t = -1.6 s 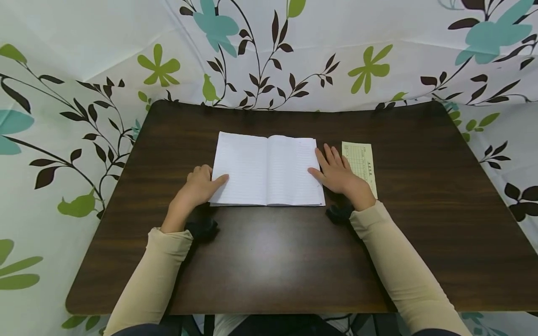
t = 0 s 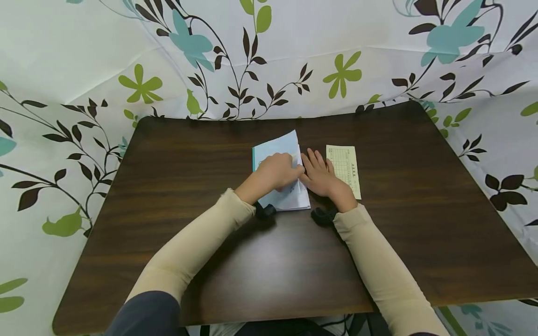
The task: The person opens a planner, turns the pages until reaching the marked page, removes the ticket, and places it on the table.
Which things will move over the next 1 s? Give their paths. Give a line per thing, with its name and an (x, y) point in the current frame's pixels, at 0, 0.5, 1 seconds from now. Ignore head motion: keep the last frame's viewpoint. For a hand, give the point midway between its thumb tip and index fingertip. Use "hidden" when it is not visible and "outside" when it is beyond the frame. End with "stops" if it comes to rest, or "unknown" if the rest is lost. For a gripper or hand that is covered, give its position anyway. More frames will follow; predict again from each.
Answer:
left hand: (293, 174) (303, 181) (301, 183)

